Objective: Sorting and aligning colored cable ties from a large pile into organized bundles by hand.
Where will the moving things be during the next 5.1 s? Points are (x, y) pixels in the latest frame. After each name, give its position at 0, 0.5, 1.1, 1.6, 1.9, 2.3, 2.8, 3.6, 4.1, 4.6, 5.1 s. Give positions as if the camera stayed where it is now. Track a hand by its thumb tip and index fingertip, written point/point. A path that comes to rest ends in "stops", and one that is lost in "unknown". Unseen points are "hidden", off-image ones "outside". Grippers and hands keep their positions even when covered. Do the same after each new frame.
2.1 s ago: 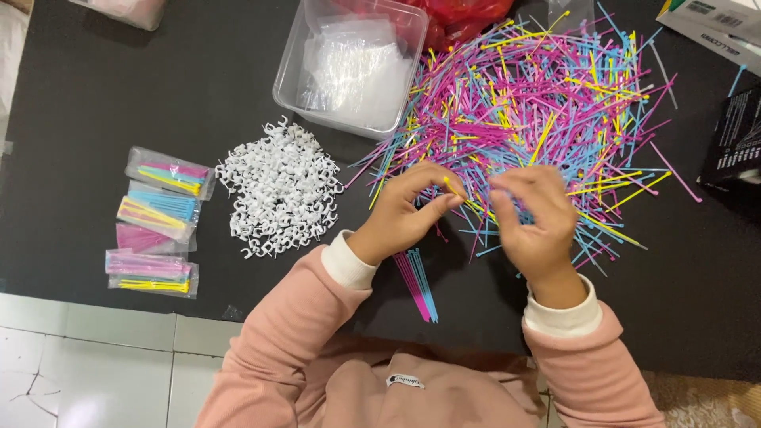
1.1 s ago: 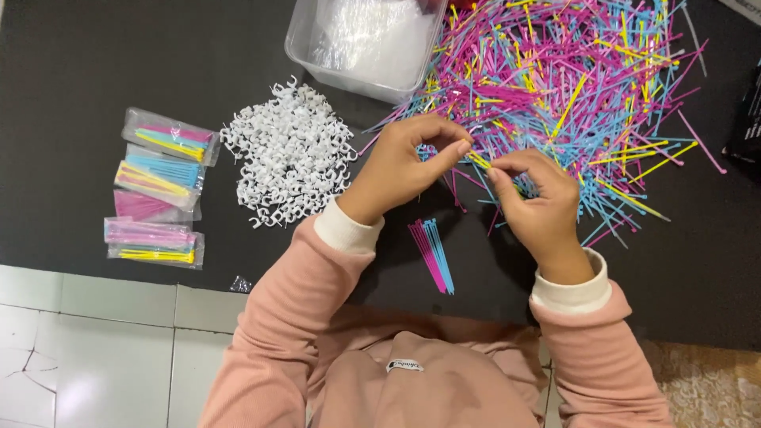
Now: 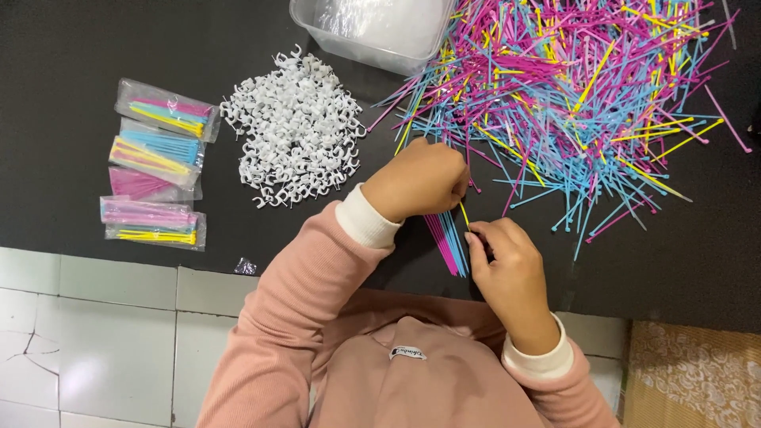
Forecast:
yellow cable tie: (511, 152) (511, 152) (511, 152) (502, 141) (503, 143) (503, 135) (500, 159) (472, 217) (465, 220) (469, 229) (469, 229)
left hand: (453, 201)/(458, 197) (450, 199)/(456, 195) (475, 148)/(479, 149) (466, 125)/(471, 126) (470, 125)/(473, 122) (490, 129)/(490, 124) (497, 144)/(488, 140) (462, 203)/(462, 199) (452, 201)/(454, 197) (482, 135)/(483, 128) (472, 131)/(473, 129)
right hand: (470, 233)/(471, 228) (468, 231)/(469, 225) (501, 188)/(499, 183) (496, 140)/(502, 133) (498, 141)/(502, 140) (506, 133)/(509, 133) (497, 169)/(502, 162) (477, 226)/(475, 223) (467, 226)/(468, 228) (498, 161)/(501, 160) (485, 116)/(492, 124)

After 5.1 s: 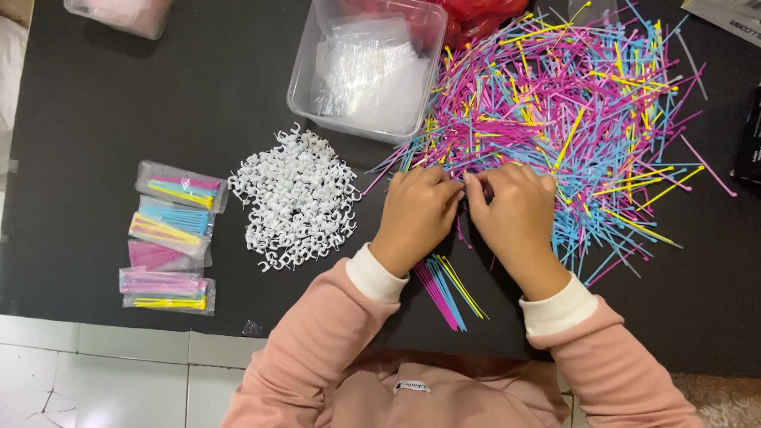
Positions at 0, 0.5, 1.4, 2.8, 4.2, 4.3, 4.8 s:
yellow cable tie: hidden hidden (489, 194) (480, 216) (468, 271) stops
left hand: (459, 194)/(460, 191) (458, 191)/(460, 185) (454, 180)/(458, 173) (439, 208)/(451, 213) (452, 252)/(458, 248) (451, 256)/(455, 247) (456, 251)/(457, 243)
right hand: (470, 178)/(478, 184) (478, 187)/(480, 194) (532, 207)/(532, 220) (524, 229)/(508, 220) (468, 281)/(472, 278) stops

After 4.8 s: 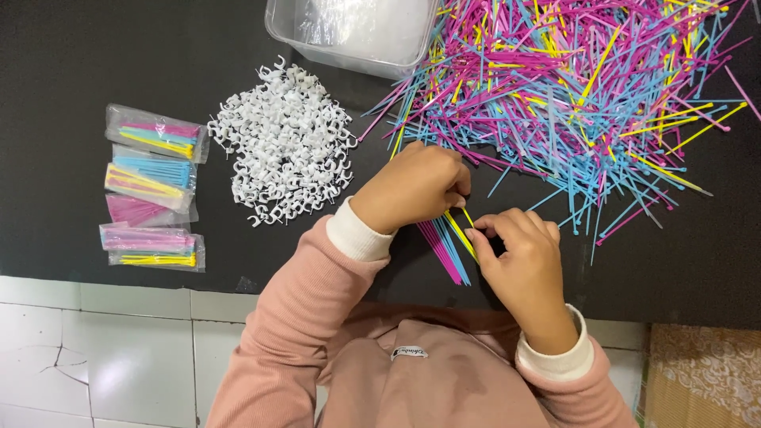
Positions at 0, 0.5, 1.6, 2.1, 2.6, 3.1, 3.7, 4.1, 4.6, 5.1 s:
yellow cable tie: (471, 222) (461, 221) (470, 238) stops
yellow cable tie: hidden hidden hidden (448, 67) (473, 125) (488, 205) (483, 233) (466, 220) (473, 238) (473, 238)
left hand: (461, 203)/(463, 194) (461, 192)/(461, 190) (461, 107)/(445, 98) (418, 79)/(417, 76) (452, 114)/(456, 111) (475, 187)/(479, 186) (461, 208)/(461, 206) (457, 206)/(457, 204) (475, 142)/(480, 131) (465, 124)/(470, 113)
right hand: (469, 231)/(476, 228) (463, 227)/(465, 228) (476, 125)/(478, 125) (497, 110)/(496, 108) (492, 124)/(503, 88) (490, 213)/(487, 205) (475, 223)/(477, 224) (466, 222)/(469, 221) (493, 181)/(494, 179) (476, 89)/(499, 83)

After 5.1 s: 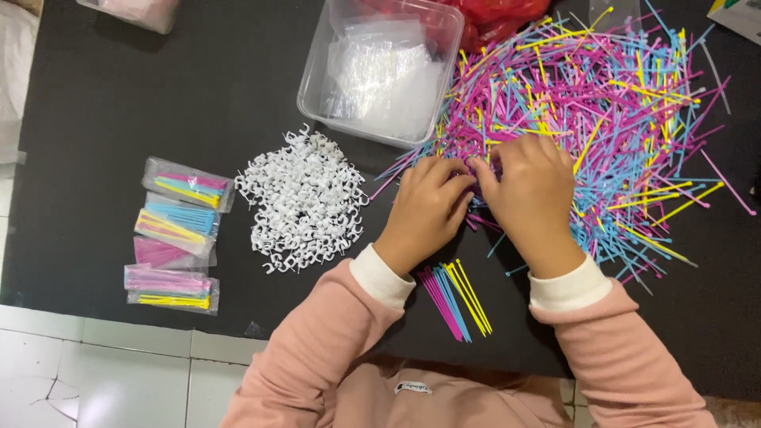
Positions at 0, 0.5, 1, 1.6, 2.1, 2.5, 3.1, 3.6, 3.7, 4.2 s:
yellow cable tie: hidden (493, 153) (493, 149) (481, 198) (511, 224) (497, 273) (481, 280) (477, 287) stops
left hand: (468, 193)/(472, 183) (467, 195)/(472, 189) (469, 196)/(473, 188) (475, 197)/(485, 182) (483, 210)/(482, 201) (481, 254)/(485, 243) (468, 263)/(471, 259) (466, 241)/(469, 236) (459, 209)/(461, 203) (388, 156)/(400, 141)
right hand: (478, 161)/(499, 158) (487, 159)/(502, 157) (498, 156)/(505, 161) (487, 211)/(492, 217) (551, 244)/(551, 256) (515, 309)/(512, 315) (486, 287)/(485, 283) (482, 287)/(480, 284) (493, 277)/(489, 274) (447, 140)/(445, 142)

